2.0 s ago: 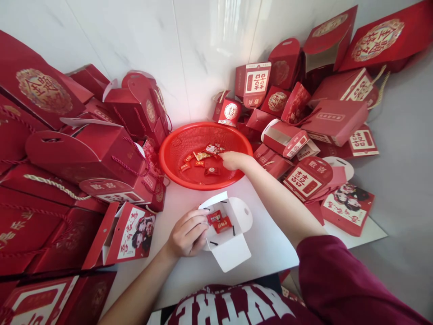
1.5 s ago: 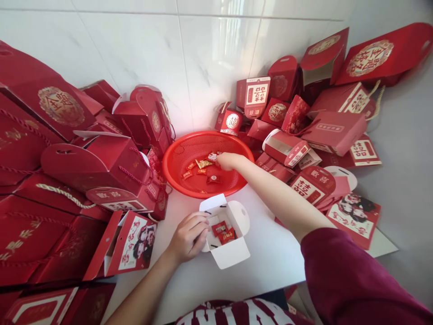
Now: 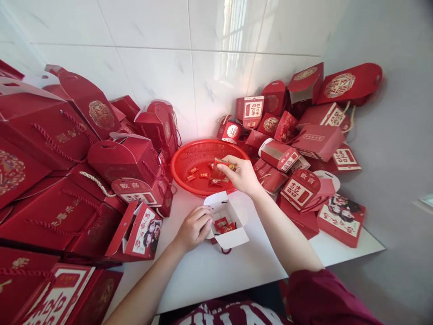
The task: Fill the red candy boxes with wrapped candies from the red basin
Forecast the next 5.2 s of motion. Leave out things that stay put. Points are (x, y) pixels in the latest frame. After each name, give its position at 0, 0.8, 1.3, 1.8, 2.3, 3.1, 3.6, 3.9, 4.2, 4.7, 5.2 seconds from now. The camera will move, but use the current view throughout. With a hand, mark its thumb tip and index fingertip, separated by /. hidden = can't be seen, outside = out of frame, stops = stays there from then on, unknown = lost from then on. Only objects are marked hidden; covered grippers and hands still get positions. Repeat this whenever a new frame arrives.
small red candy box with white interior: (225, 226) (229, 221) (229, 221) (229, 221) (229, 221) (229, 221) (233, 229) (231, 232) (229, 226) (222, 223) (224, 232)
red and gold snack packet: (225, 164) (224, 173) (211, 171) (209, 172) (207, 172) (235, 220) (235, 220) (229, 222) (294, 198) (230, 226) (230, 226)
left hand: (210, 221)/(215, 223) (225, 190)/(226, 185) (218, 183)/(221, 174) (216, 184)/(220, 174) (216, 185)/(219, 181) (212, 192)/(213, 192) (219, 227)/(216, 231) (215, 234)/(209, 243) (212, 229)/(208, 237) (190, 224)/(198, 234) (200, 227)/(201, 214)
right hand: (218, 166)/(219, 170) (231, 161)/(225, 166) (219, 164)/(219, 175) (216, 169)/(217, 177) (215, 167)/(215, 175) (266, 192)/(260, 191) (239, 218)/(233, 220) (240, 219)/(233, 221) (317, 210)/(316, 202) (261, 205)/(257, 196) (240, 237)/(237, 212)

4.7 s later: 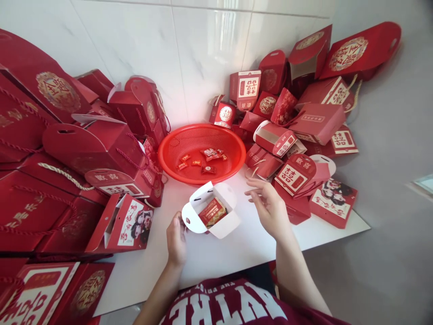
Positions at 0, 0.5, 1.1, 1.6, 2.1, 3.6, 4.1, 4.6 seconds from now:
small red candy box with white interior: (212, 213) (214, 222) (208, 224) (205, 230) (224, 226) hidden hidden hidden
left hand: (178, 217)/(187, 225) (188, 219)/(190, 205) (194, 217)/(199, 205) (215, 237)/(210, 208) (237, 261)/(230, 213) (211, 225)/(209, 226) (203, 213)/(209, 210) (210, 208)/(211, 193)
right hand: (252, 194)/(248, 185) (230, 227)/(227, 201) (207, 255)/(212, 215) (204, 252)/(210, 219) (221, 243)/(230, 216) unknown

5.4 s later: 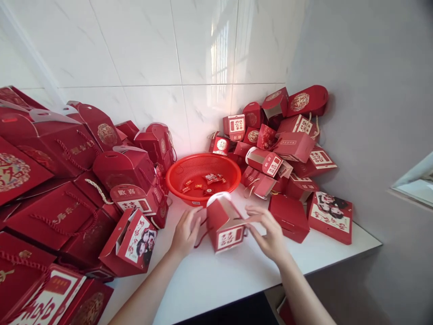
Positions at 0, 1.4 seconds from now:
red candy box with cream double-happiness label: (225, 225) (207, 235)
left hand: (199, 220)/(203, 209) (183, 221)/(186, 225)
right hand: (253, 227)/(249, 225) (221, 224)/(232, 229)

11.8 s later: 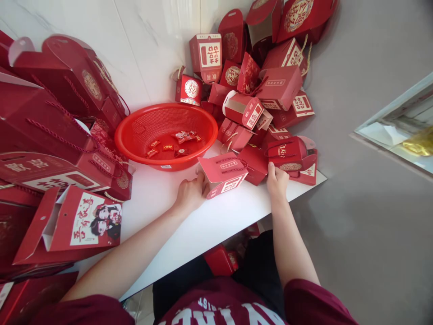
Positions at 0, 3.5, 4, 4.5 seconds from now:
red candy box with cream double-happiness label: (223, 175) hidden hidden (208, 176)

